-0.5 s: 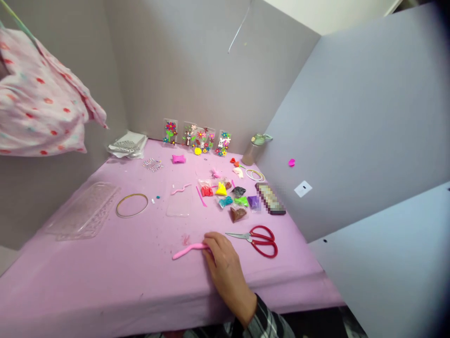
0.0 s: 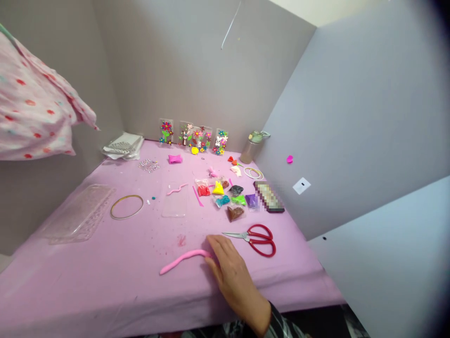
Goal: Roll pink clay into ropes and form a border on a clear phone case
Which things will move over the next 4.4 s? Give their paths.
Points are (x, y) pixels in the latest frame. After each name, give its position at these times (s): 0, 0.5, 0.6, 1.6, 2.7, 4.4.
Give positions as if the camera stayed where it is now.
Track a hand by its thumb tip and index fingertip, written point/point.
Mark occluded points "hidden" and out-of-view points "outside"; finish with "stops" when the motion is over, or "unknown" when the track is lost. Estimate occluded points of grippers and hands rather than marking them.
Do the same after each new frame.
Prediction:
long pink clay rope: (188, 254) (187, 256) (187, 255) (164, 271) (157, 268) (142, 264)
right hand: (207, 257)/(204, 239) (208, 256)/(202, 255) (209, 256)/(203, 254) outside/(170, 266) (164, 316)/(182, 252) (145, 319)/(158, 260)

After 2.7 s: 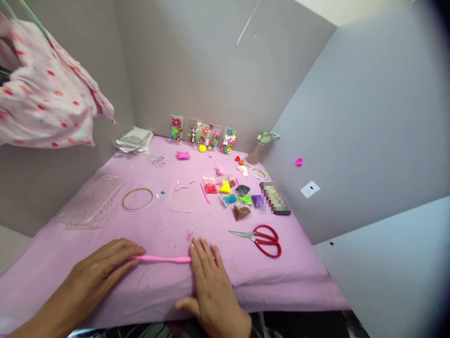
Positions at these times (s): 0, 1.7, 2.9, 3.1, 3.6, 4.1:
long pink clay rope: (166, 259) (152, 254) (188, 252) (184, 261) (180, 257) (172, 263)
left hand: (137, 262)/(145, 256) (106, 240)/(118, 223) (188, 316)/(191, 244) outside/(183, 260) (171, 334)/(178, 256) outside/(171, 265)
right hand: (172, 305)/(190, 246) (154, 307)/(167, 251) (190, 289)/(201, 245) (193, 314)/(205, 260) (204, 307)/(216, 257) (161, 324)/(174, 260)

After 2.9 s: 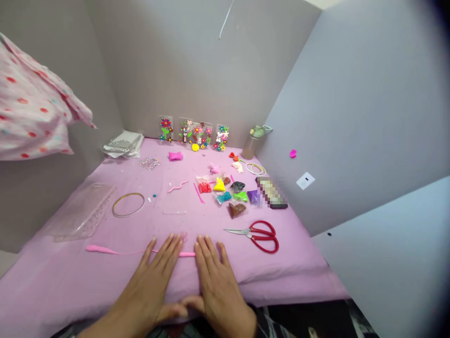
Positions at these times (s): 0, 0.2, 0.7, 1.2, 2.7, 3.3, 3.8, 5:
long pink clay rope: (182, 254) (178, 263) (174, 260) (166, 267) (153, 262) (181, 250) (183, 248) (192, 244)
left hand: (184, 320)/(183, 246) outside/(176, 263) outside/(170, 259) outside/(164, 270) (149, 335)/(149, 263) (188, 304)/(184, 240) (192, 292)/(188, 235) (198, 282)/(194, 228)
right hand: (186, 291)/(195, 246) (189, 317)/(199, 261) (200, 309)/(211, 257) (155, 330)/(167, 264) (146, 327)/(159, 261) (191, 283)/(202, 239) (195, 278)/(206, 236) (209, 273)/(224, 231)

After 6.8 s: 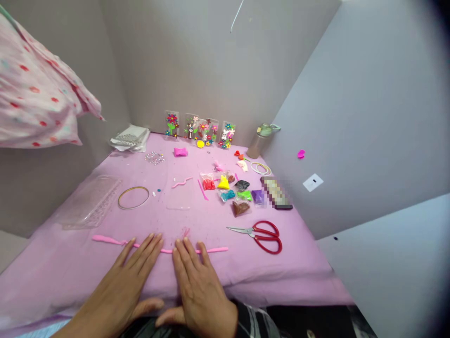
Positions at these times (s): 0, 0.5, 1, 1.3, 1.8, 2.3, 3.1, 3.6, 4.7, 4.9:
long pink clay rope: (166, 251) (160, 250) (160, 244) (167, 239) (165, 243) (161, 246) (166, 236) (166, 239) (166, 243) (166, 246)
left hand: (165, 300)/(164, 245) (158, 308)/(157, 250) (160, 291)/(155, 237) (169, 284)/(167, 234) (197, 305)/(196, 239) (210, 322)/(208, 249) (234, 307)/(223, 241) (230, 314)/(224, 245) (243, 332)/(236, 253) outside/(239, 256)
right hand: (154, 318)/(172, 249) (149, 319)/(165, 251) (174, 293)/(186, 241) (182, 286)/(194, 238) (200, 278)/(211, 236) (206, 292)/(217, 245) (215, 280)/(228, 239) (211, 286)/(225, 243) (221, 289)/(235, 250) (223, 289)/(236, 252)

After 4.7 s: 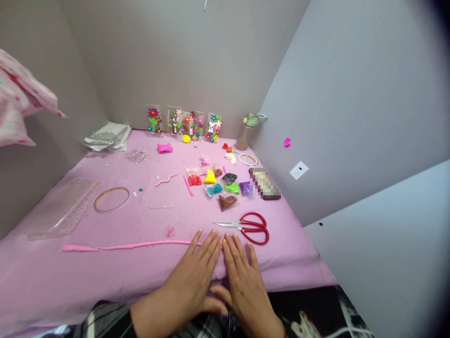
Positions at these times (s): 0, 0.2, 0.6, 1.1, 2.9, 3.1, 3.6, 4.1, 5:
long pink clay rope: (149, 243) (149, 246) (150, 246) (150, 248) (133, 245) (122, 246) (134, 245) (135, 239) (133, 238)
left hand: (229, 326)/(223, 247) (231, 335)/(227, 250) (228, 334)/(228, 254) (135, 282)/(134, 240) unknown
right hand: (208, 285)/(222, 244) (210, 285)/(223, 246) (214, 288)/(227, 249) (200, 292)/(214, 244) (188, 300)/(199, 248) (188, 292)/(200, 242) (193, 287)/(205, 242) (196, 278)/(205, 236) (198, 278)/(212, 231)

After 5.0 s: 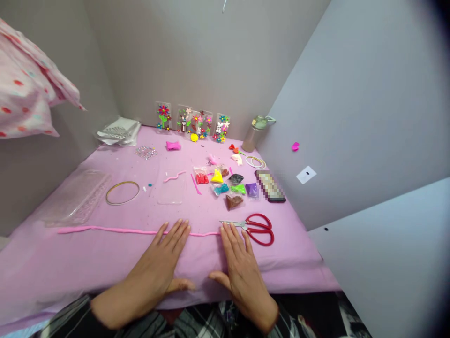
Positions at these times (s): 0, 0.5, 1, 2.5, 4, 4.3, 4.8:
long pink clay rope: (143, 232) (143, 226) (143, 225) (159, 232) (132, 188) (136, 186) (137, 186)
left hand: (192, 289)/(193, 230) (170, 269)/(169, 221) (174, 263)/(174, 220) (163, 232)/(164, 230) (169, 167)/(170, 170) (174, 167)/(174, 172) (174, 168)/(173, 171)
right hand: (204, 275)/(220, 230) (182, 268)/(193, 225) (168, 269)/(180, 224) (212, 233)/(213, 233) (180, 189)/(183, 185) (182, 189)/(183, 184) (183, 192)/(181, 187)

